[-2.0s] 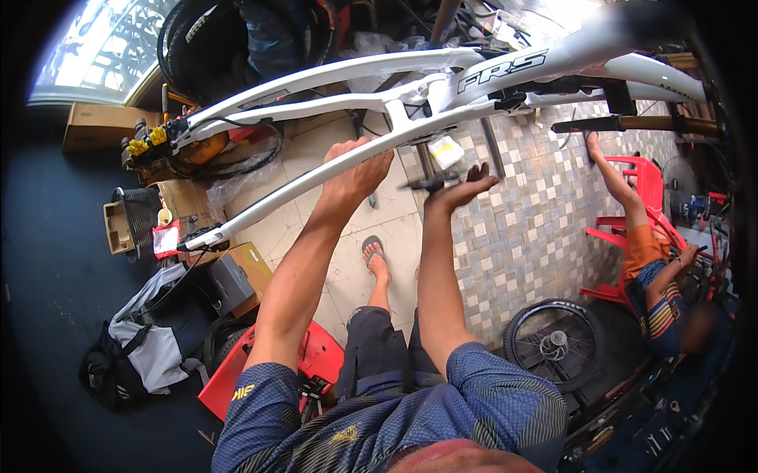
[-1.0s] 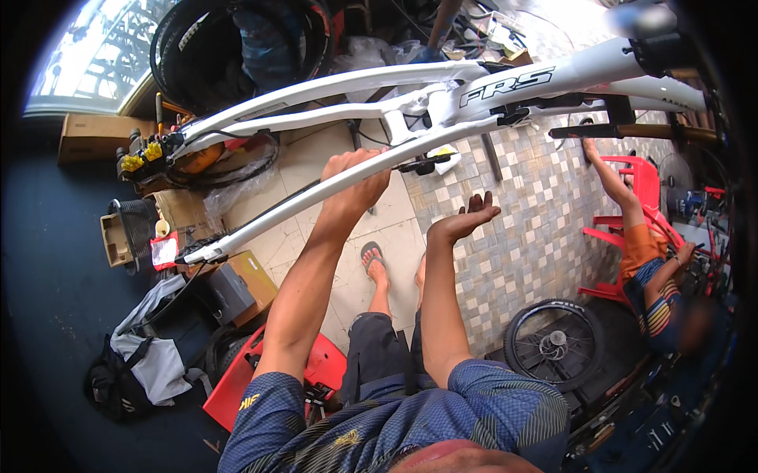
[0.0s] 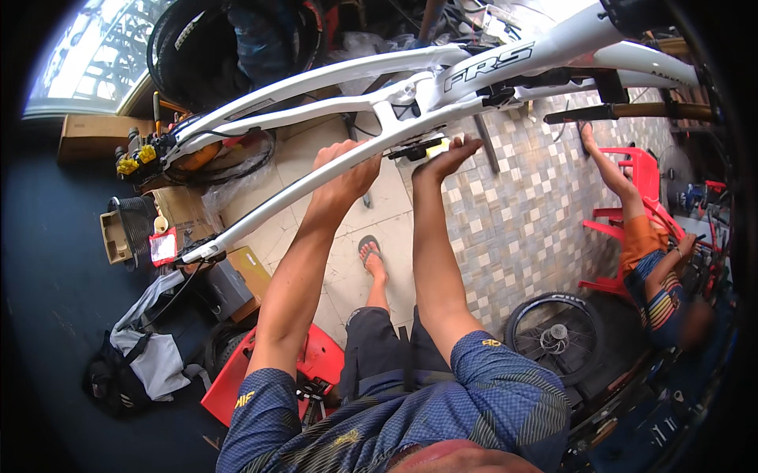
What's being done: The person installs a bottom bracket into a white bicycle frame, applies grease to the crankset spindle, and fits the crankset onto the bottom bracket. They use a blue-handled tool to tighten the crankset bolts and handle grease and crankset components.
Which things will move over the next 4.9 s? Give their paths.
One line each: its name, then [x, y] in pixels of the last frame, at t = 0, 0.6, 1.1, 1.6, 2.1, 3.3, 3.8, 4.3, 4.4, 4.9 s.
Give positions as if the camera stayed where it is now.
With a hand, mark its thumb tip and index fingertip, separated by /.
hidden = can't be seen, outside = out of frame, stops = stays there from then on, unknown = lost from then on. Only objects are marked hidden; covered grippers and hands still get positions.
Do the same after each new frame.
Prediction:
black crankset with chainring: [416, 148] [415, 141] [406, 143] [413, 143] [391, 139] [412, 154] [377, 165] [397, 153] [408, 145] [391, 153]
left hand: [370, 149]/[362, 160] [361, 149]/[353, 156] [347, 173]/[344, 147] [351, 163]/[344, 159] [354, 162]/[355, 157] [373, 192]/[362, 159] [345, 337]/[341, 318] [342, 326]/[336, 309] [339, 326]/[333, 309] [337, 328]/[330, 310]
right hand: [480, 147]/[470, 138] [470, 133]/[462, 126] [483, 191]/[482, 174] [470, 133]/[465, 127] [443, 185]/[447, 177] [401, 185]/[410, 176] [361, 172]/[358, 173] [363, 167]/[374, 167] [382, 161]/[398, 158] [353, 171]/[360, 169]

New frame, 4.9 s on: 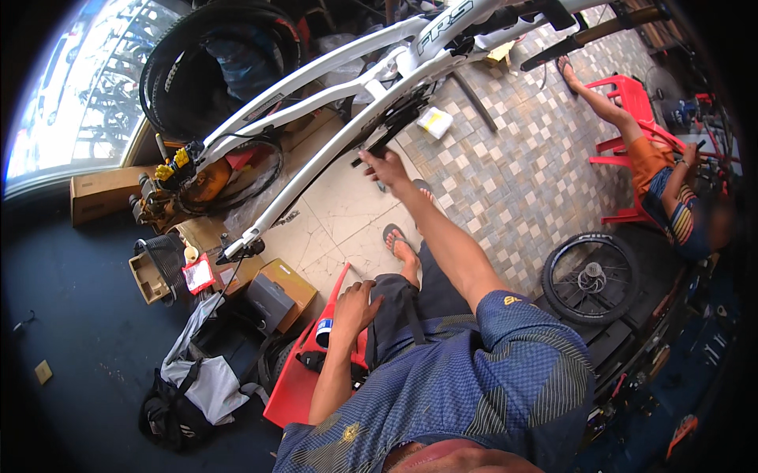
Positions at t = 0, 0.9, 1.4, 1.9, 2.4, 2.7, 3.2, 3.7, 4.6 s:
black crankset with chainring: [394, 124] [398, 121] [412, 110] [412, 110] [412, 110] [412, 110] [412, 110] hidden hidden
left hand: [382, 298]/[372, 284] [381, 300]/[371, 287] [380, 298]/[370, 285] [402, 267]/[392, 251] [561, 255]/[554, 240] [559, 238]/[550, 224] [614, 163]/[602, 151] [637, 104]/[626, 98] outside
right hand: [365, 151]/[369, 149] [382, 143]/[383, 143] [406, 169]/[420, 156] [510, 247]/[508, 254] [569, 276]/[566, 276] [598, 228]/[595, 229] [626, 149]/[624, 139] [625, 92]/[622, 95] outside

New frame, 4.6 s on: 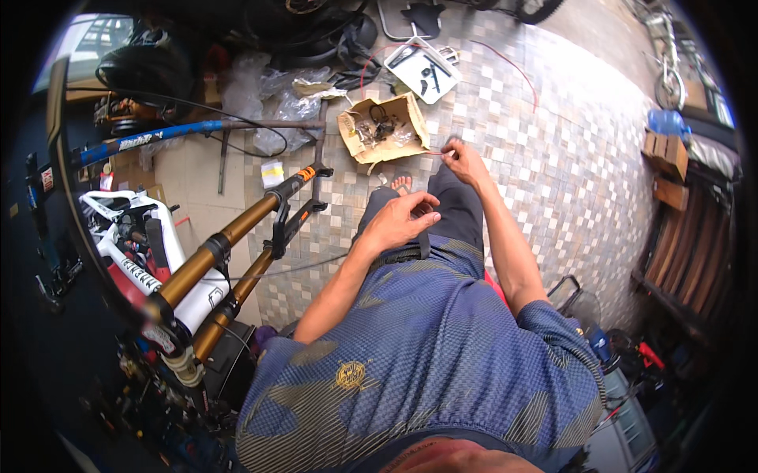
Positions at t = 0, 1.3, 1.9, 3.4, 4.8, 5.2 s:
black and silver Saint crank arm: [434, 60] [434, 60] [434, 59] [445, 78] [332, 312] [290, 334]
left hand: [436, 215]/[434, 204] [376, 127]/[372, 121] [375, 125]/[370, 124] [386, 76]/[393, 78] [327, 407]/[306, 394] [272, 415]/[254, 401]
right hand: [442, 156]/[443, 151] [416, 51]/[425, 56] [415, 53]/[414, 56] [440, 22]/[411, 57] [345, 397]/[313, 393] [301, 388]/[296, 377]

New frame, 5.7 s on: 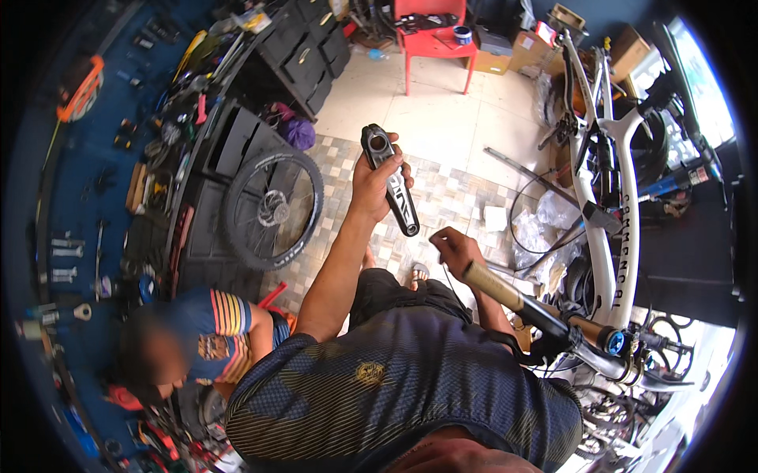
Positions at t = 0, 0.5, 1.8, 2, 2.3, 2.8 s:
black and silver Saint crank arm: [392, 181] [353, 106] [516, 50] [533, 57] [541, 73] [565, 77]
left hand: [400, 158]/[396, 137] [356, 87]/[370, 75] [530, 49]/[534, 54] [548, 54]/[553, 64] [557, 62]/[562, 86] [546, 88]/[532, 85]
right hand: [436, 241]/[435, 242] [397, 120]/[404, 101] [511, 47]/[526, 55] [528, 50]/[547, 63] [545, 70]/[555, 85] [583, 81]/[575, 80]

